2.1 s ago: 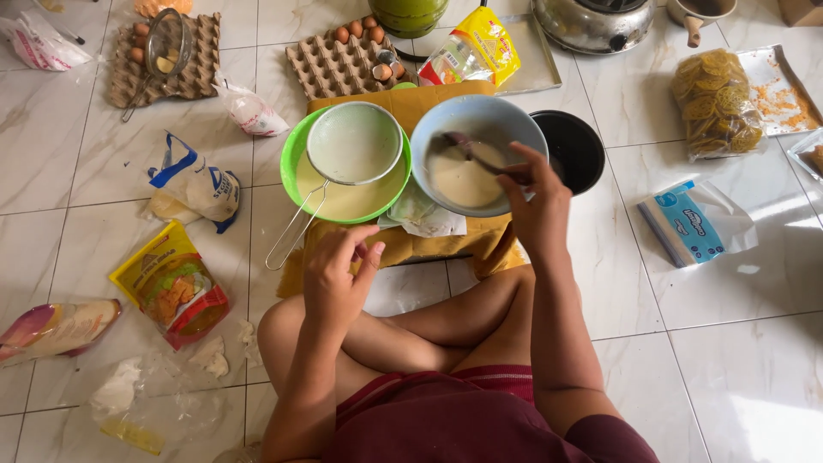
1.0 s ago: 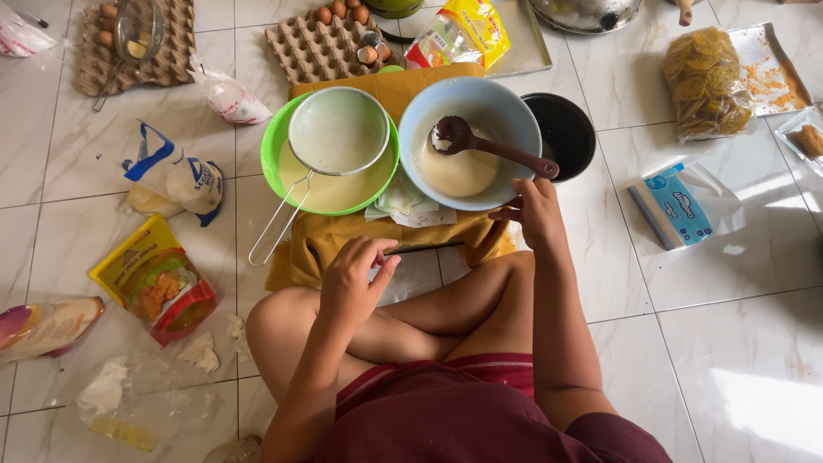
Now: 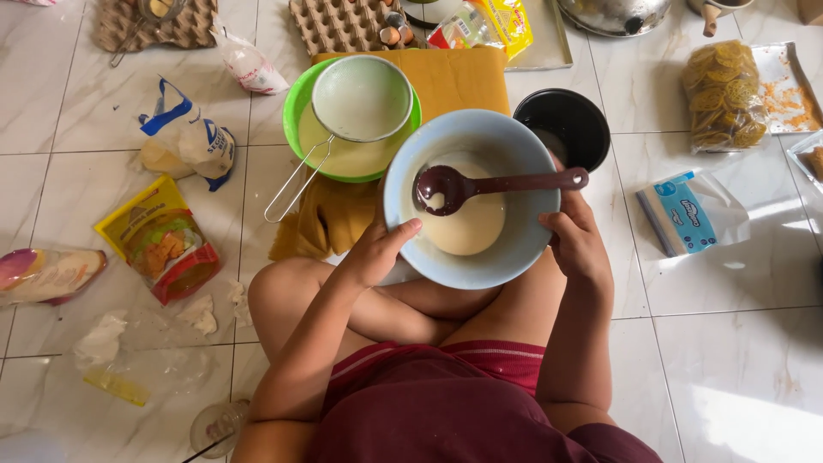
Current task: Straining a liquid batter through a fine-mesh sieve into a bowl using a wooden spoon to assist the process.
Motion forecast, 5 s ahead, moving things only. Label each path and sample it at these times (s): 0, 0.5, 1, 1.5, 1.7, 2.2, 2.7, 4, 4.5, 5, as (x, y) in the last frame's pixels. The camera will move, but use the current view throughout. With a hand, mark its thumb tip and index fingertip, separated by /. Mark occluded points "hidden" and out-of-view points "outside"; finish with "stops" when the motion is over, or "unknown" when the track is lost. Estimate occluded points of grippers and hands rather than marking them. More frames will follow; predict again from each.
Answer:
light blue mixing bowl: (472, 198) (480, 192) (490, 153) (486, 144) (481, 141) (481, 140) (481, 140) (495, 136) stops
dark brown wooden spoon: (495, 184) (495, 184) (495, 184) (501, 146) (505, 126) (528, 141) (523, 180) (512, 169) stops
left hand: (421, 208)/(400, 160) (433, 223)/(395, 160) (485, 214)/(430, 144) (488, 208)/(432, 143) (486, 205)/(439, 145) (489, 202)/(442, 144) (484, 198)/(430, 143) (606, 252)/(622, 214) (602, 210)/(617, 178) (592, 209)/(606, 181)
right hand: (546, 216)/(546, 164) (553, 216)/(563, 160) (554, 177)/(575, 130) (547, 127)/(541, 124) (539, 118)/(536, 118) (564, 135)/(559, 134) (558, 175)/(550, 172) (640, 213)/(662, 197) (687, 217)/(716, 202) (703, 217)/(711, 210)

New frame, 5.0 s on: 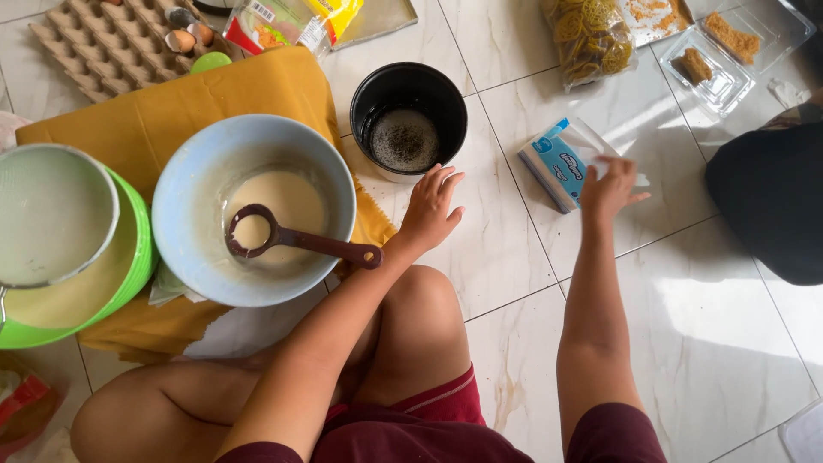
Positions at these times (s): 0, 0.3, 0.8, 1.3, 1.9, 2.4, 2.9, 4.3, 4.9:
dark brown wooden spoon: (298, 239) (298, 239) (298, 239) (298, 239) (298, 239) (298, 239) (298, 239) (306, 251) (276, 233)
blue tissue pack: (566, 162) (566, 162) (554, 146) outside stops
white tissue sheet: hidden hidden (539, 147) (367, 276) outside (229, 438) (181, 424) hidden (151, 447)
left hand: (460, 208)/(464, 174) (456, 211)/(461, 178) (459, 204)/(459, 170) (400, 276)/(418, 226) (283, 388)/(262, 368) (244, 397)/(242, 384) (225, 394)/(246, 371) (164, 399)/(153, 373) outside
right hand: (592, 169)/(596, 160) (601, 179)/(623, 164) (531, 166)/(537, 169) (347, 371)/(371, 315) (247, 456)/(217, 423) (278, 339)/(290, 392) (218, 406)/(182, 390) (373, 270)/(378, 247) (303, 244)/(288, 245)

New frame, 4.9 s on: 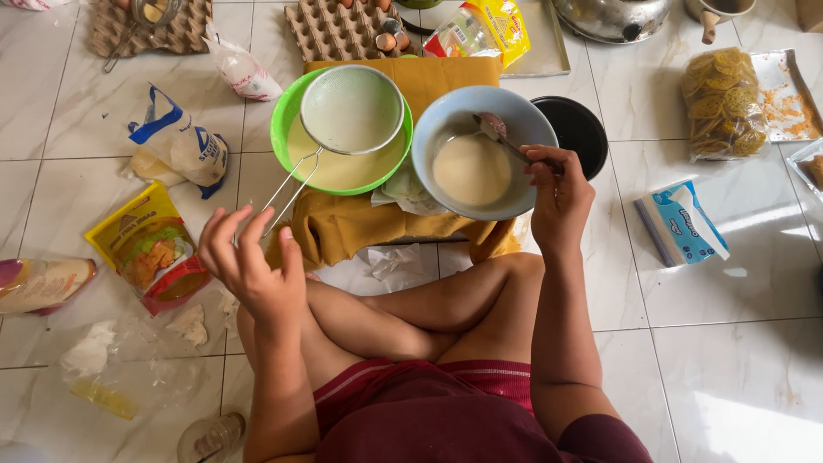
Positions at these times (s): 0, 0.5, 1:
dark brown wooden spoon: (516, 149) (505, 187) (494, 203)
left hand: (287, 224)/(273, 207) (271, 219)/(266, 191) (310, 207)/(299, 202)
right hand: (539, 159)/(530, 156) (552, 189)/(542, 188) (533, 205)/(527, 204)

